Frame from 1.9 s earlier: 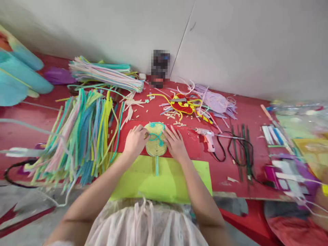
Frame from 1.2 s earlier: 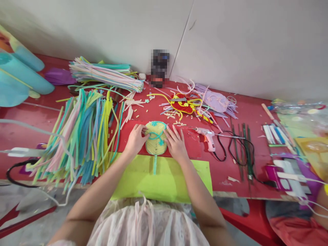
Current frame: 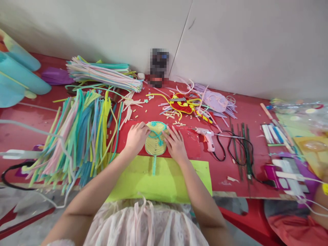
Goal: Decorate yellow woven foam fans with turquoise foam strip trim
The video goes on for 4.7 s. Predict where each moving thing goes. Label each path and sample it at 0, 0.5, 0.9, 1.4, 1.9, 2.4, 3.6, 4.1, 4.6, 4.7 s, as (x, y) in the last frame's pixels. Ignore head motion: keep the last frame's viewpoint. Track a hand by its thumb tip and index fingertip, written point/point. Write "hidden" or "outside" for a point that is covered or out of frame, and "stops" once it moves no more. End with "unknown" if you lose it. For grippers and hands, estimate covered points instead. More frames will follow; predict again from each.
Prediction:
pink hot glue gun: (208, 137) (208, 137) (208, 137) (208, 137) (208, 137) (208, 137) (218, 139) (198, 140) (192, 140) (190, 142)
left hand: (150, 131)/(150, 132) (149, 131)/(150, 130) (148, 136)/(152, 131) (148, 134)/(153, 129) (150, 151)/(153, 137) (149, 152)/(153, 138) (144, 141)/(150, 134) (149, 136)/(148, 138) (151, 138)/(151, 138) (147, 137)/(150, 137)

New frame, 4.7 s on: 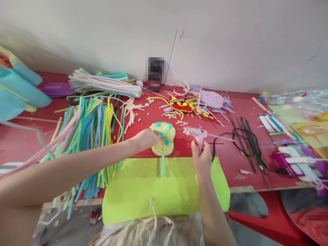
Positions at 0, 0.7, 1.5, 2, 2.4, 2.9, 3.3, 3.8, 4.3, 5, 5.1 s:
pink hot glue gun: (198, 135) (183, 139) (177, 140) (177, 140) (177, 141) (181, 141) (209, 136) (201, 130) stops
right hand: (193, 143)/(202, 139) (178, 148)/(188, 142) (174, 150)/(181, 145) (175, 150)/(180, 145) (176, 150)/(181, 146) (179, 151)/(185, 148) (205, 143)/(212, 144) (189, 141)/(192, 134) (161, 150)/(159, 138) stops

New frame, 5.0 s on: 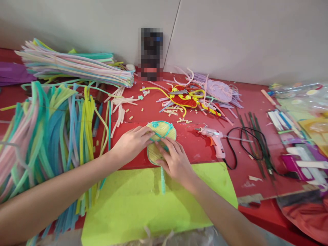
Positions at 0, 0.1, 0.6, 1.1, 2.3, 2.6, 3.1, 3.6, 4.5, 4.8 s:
left hand: (152, 141)/(155, 136) (152, 140)/(155, 135) (152, 140)/(154, 135) (152, 140)/(154, 135) (152, 140)/(155, 135) (153, 141)/(155, 134) (151, 136)/(153, 129) (148, 128)/(146, 118) stops
right hand: (159, 160)/(156, 144) (158, 160)/(156, 144) (157, 159)/(157, 143) (171, 148)/(169, 135) (169, 146)/(168, 134) (174, 144)/(171, 134) (181, 142)/(177, 135) (174, 130)/(178, 120) (173, 128)/(170, 127) (174, 128)/(171, 129)

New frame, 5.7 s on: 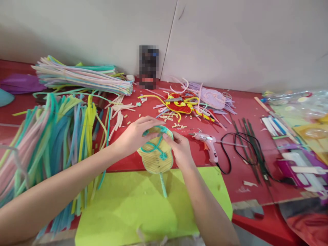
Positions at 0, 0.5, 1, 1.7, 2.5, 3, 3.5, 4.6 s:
yellow woven fan with turquoise trim: (156, 150) (159, 155) (157, 157) (156, 157) (156, 158) (156, 158) (150, 139) (159, 147)
left hand: (158, 133)/(164, 124) (161, 134)/(166, 131) (159, 135)/(163, 133) (159, 137)/(159, 134) (159, 138)/(159, 136) (159, 138)/(159, 136) (147, 121)/(146, 119) (136, 162)/(137, 157)
right hand: (164, 135)/(163, 136) (169, 136)/(164, 136) (167, 137)/(162, 135) (166, 137)/(162, 137) (165, 138)/(163, 138) (164, 138)/(164, 138) (185, 143)/(178, 138) (165, 129)/(164, 124)

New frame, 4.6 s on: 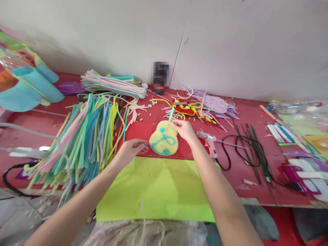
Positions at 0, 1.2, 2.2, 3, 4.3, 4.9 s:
pink hot glue gun: (209, 141) (194, 142) (176, 147) (176, 147) (196, 144) (216, 146)
left hand: (146, 144)/(147, 142) (148, 157)/(153, 145) stops
right hand: (171, 124)/(170, 121) (188, 150)/(199, 145) (176, 155)/(181, 150) (177, 156)/(182, 151) (192, 152)/(201, 152) (211, 151)/(219, 153)

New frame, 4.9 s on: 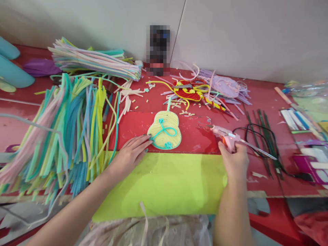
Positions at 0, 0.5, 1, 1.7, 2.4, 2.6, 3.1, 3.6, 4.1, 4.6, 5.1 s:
pink hot glue gun: (227, 137) (230, 129) (220, 123) stops
right hand: (220, 144)/(229, 146) (227, 137)/(232, 139) (218, 129)/(226, 129) (162, 148)/(155, 141) (162, 149)/(155, 142) (162, 149)/(155, 142) (170, 142)/(164, 138) (189, 126)/(180, 125) (188, 131)/(190, 136) (184, 125)/(184, 134) (182, 129)/(183, 127)

